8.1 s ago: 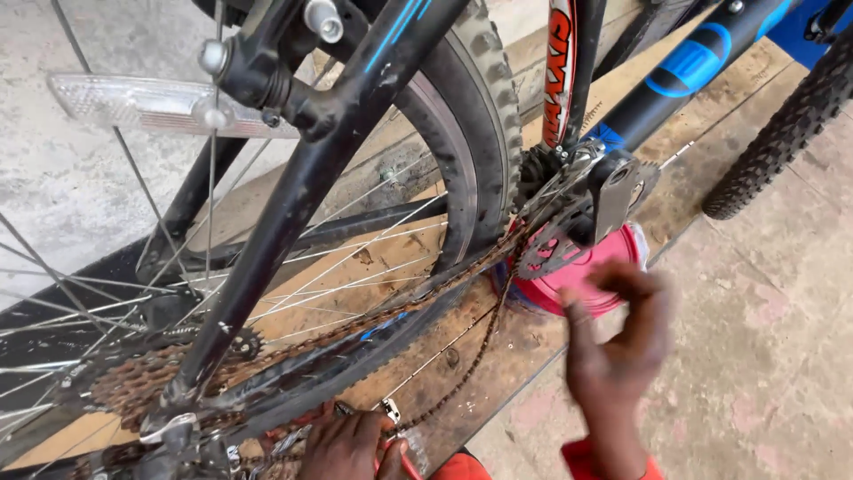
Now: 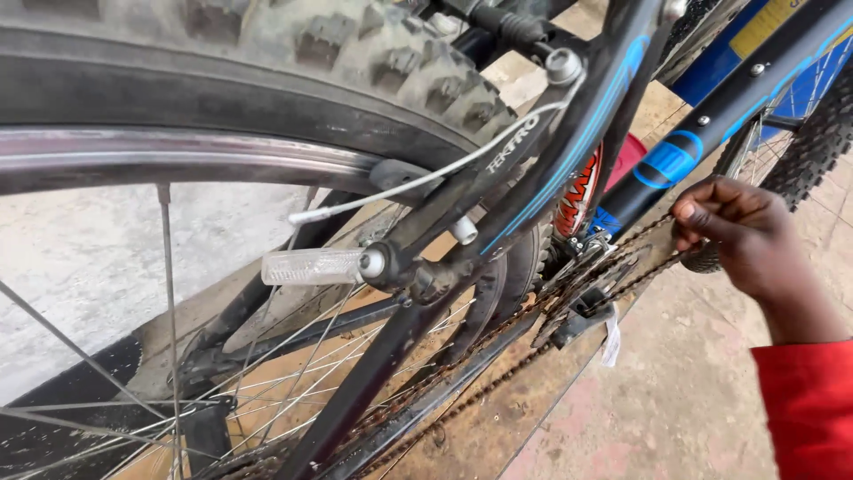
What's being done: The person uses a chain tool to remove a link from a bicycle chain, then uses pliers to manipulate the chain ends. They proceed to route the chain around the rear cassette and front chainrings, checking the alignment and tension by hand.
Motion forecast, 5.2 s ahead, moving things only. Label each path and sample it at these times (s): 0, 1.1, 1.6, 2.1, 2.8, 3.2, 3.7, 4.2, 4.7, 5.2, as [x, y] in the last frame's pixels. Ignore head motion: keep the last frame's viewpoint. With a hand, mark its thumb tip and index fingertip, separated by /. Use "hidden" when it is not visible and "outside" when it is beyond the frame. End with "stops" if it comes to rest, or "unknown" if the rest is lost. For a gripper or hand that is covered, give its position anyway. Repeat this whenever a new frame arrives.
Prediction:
rusty bicycle chain: [486, 347] [465, 332] [441, 321] [456, 329] [461, 324] [471, 316] [469, 320] [448, 354] [467, 330] [438, 356]
black crank arm with chainrings: [580, 309] [580, 309] [580, 309] [580, 309] [588, 315] [600, 309] stops
right hand: [682, 214]/[680, 214] [630, 298]/[650, 241] [635, 302]/[649, 241] [639, 304]/[652, 246] [651, 306]/[649, 250] [668, 269]/[651, 246] [663, 244]/[657, 243] [645, 272]/[647, 267] [715, 191]/[726, 192] [618, 294]/[623, 295]

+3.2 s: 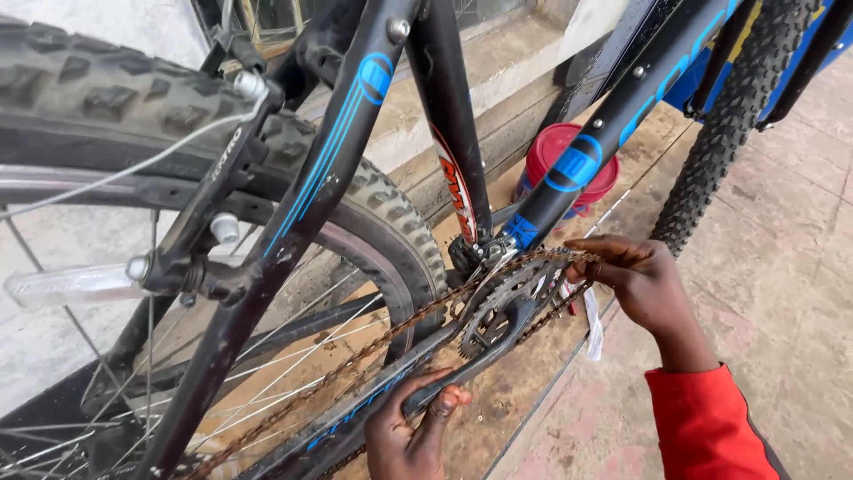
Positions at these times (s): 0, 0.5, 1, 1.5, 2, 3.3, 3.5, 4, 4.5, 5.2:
rusty bicycle chain: [407, 324] [412, 327] [397, 361] [401, 338] [390, 364] [333, 388] [333, 388] [350, 392] [360, 383] hidden
black crank arm with chainrings: [517, 309] [519, 307] [514, 311] [518, 309] [513, 310] [486, 322] [474, 334] [478, 334] [480, 331] [520, 314]
left hand: [453, 389]/[451, 373] [448, 391]/[443, 376] [440, 398]/[440, 385] [437, 400]/[442, 389] [434, 402]/[438, 392] unknown
right hand: [583, 266]/[568, 246] [586, 242]/[582, 242] [577, 270]/[580, 265] [619, 190]/[630, 190] [557, 292]/[562, 293] [438, 399]/[481, 364] [431, 413]/[461, 374] [408, 448]/[441, 399] [416, 464]/[457, 428] [554, 353]/[587, 351]

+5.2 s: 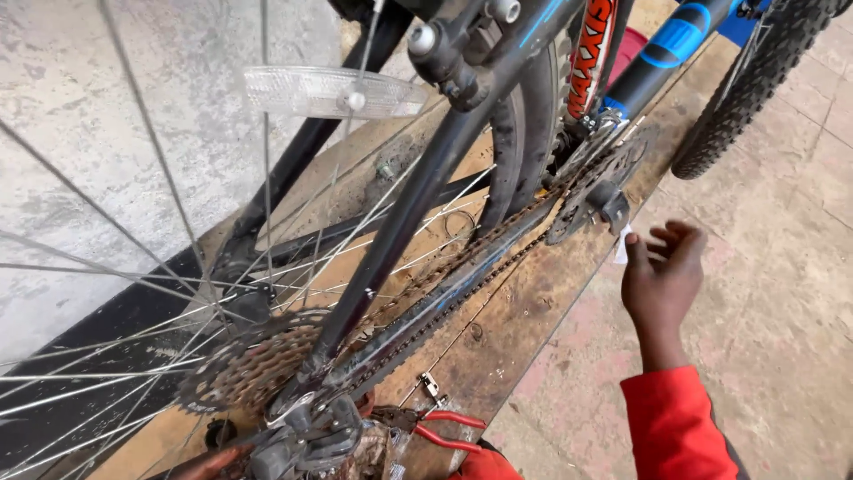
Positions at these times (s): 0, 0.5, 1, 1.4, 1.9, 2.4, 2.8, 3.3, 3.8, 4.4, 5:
rusty bicycle chain: hidden hidden [485, 258] [488, 261] [484, 244] [393, 334] [396, 340] [414, 338] [436, 335] [447, 343] [429, 356]
black crank arm with chainrings: [602, 197] [600, 193] [583, 186] [570, 202] [537, 243] stops
dark gray rear derailleur: hidden hidden [325, 450] [323, 449] [309, 441] [286, 443] [263, 445] [243, 462] [252, 476] [299, 455] [258, 476]
right hand: [634, 233]/[666, 228] [584, 261]/[582, 245] [671, 221]/[685, 156] [528, 306]/[520, 292] [551, 268]/[565, 239] [379, 378]/[382, 376] [341, 397]/[330, 397] [332, 409]/[327, 407] [352, 402]/[343, 370] [366, 374]/[374, 370] [341, 406]/[342, 389]

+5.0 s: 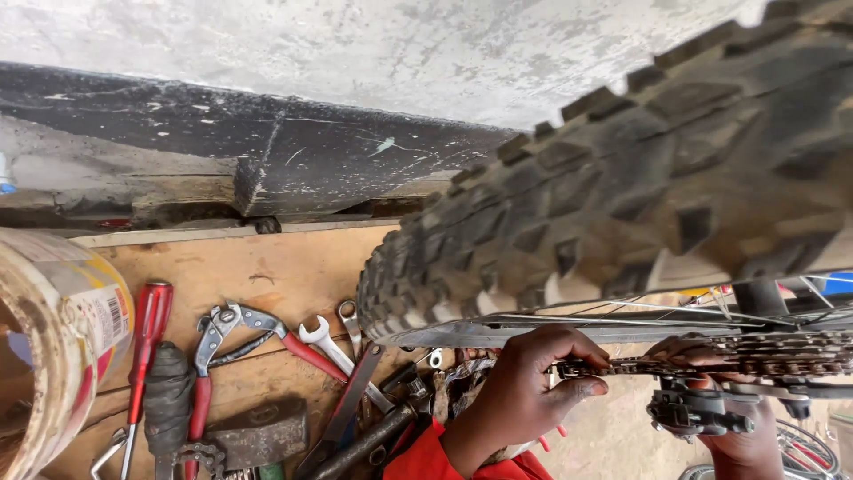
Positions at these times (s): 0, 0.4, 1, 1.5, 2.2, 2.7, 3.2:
rusty bicycle chain: [640, 367] [651, 368] [650, 374] [648, 375] [646, 370] [666, 367] [690, 356]
dark gray rear derailleur: [693, 409] [692, 412] [695, 418] [704, 416] [678, 407] stops
left hand: [606, 385]/[602, 368] [614, 374]/[596, 374] [584, 376]/[615, 368] [578, 385]/[613, 368] [625, 399]/[653, 377] [636, 397]/[666, 372] [625, 391]/[654, 363]
right hand: [701, 385]/[679, 366] [701, 388]/[671, 355] [687, 383]/[658, 366] [730, 404]/[690, 347] [643, 390]/[644, 385] [699, 367]/[691, 384] [732, 362]/[729, 369]

